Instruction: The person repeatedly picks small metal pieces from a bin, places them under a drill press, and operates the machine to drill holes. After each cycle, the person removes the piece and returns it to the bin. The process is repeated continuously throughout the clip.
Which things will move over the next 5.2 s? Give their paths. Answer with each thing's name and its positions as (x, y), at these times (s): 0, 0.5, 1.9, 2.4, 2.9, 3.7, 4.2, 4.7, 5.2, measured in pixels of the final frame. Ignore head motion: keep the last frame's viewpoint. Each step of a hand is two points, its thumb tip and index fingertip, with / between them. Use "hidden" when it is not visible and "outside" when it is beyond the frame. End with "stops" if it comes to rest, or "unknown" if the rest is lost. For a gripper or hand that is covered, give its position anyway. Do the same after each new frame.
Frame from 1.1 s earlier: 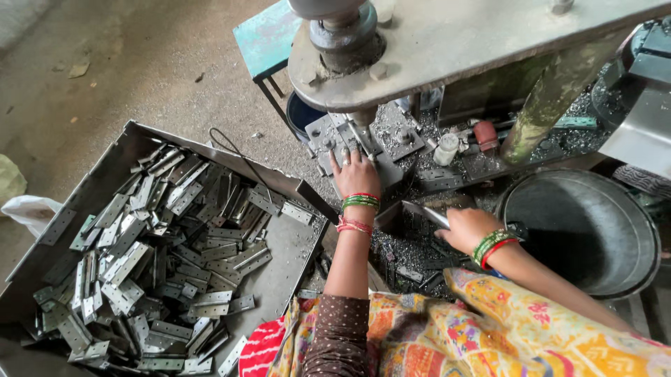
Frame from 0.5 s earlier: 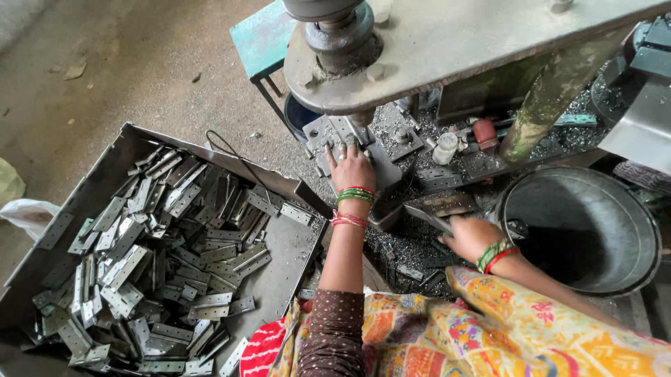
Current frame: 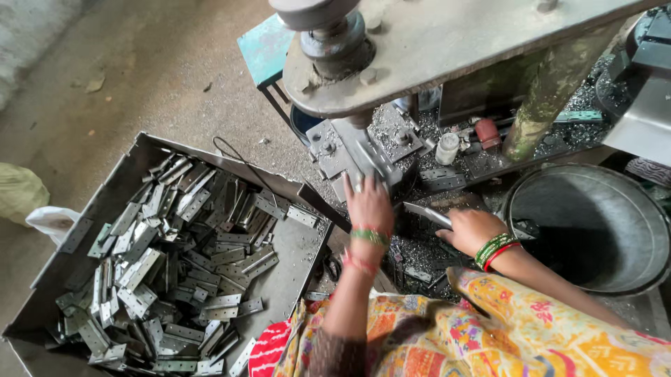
steel hinge with holes: (366, 162) (362, 157) (364, 158) (367, 158) (363, 154) (352, 142) (349, 136) (349, 149) (349, 149)
metal tube lever handle of the drill press: (427, 214) (427, 212) (428, 216) (426, 213) (427, 215) (433, 230) (433, 230) (417, 198) (417, 198)
left hand: (381, 190)/(379, 176) (372, 176)/(368, 172) (386, 177)/(373, 178) (385, 177)/(374, 176) (379, 173)/(374, 171) (369, 166)/(367, 164) (363, 160)/(362, 156) (370, 238)/(385, 221) (406, 274)/(413, 254)
right hand: (439, 234)/(458, 226) (439, 233)/(455, 221) (446, 239)/(465, 232) (448, 236)/(461, 229) (448, 238)/(463, 231) (448, 245)/(463, 239) (444, 244)/(459, 238) (434, 228)/(434, 210) (426, 251)/(419, 251)

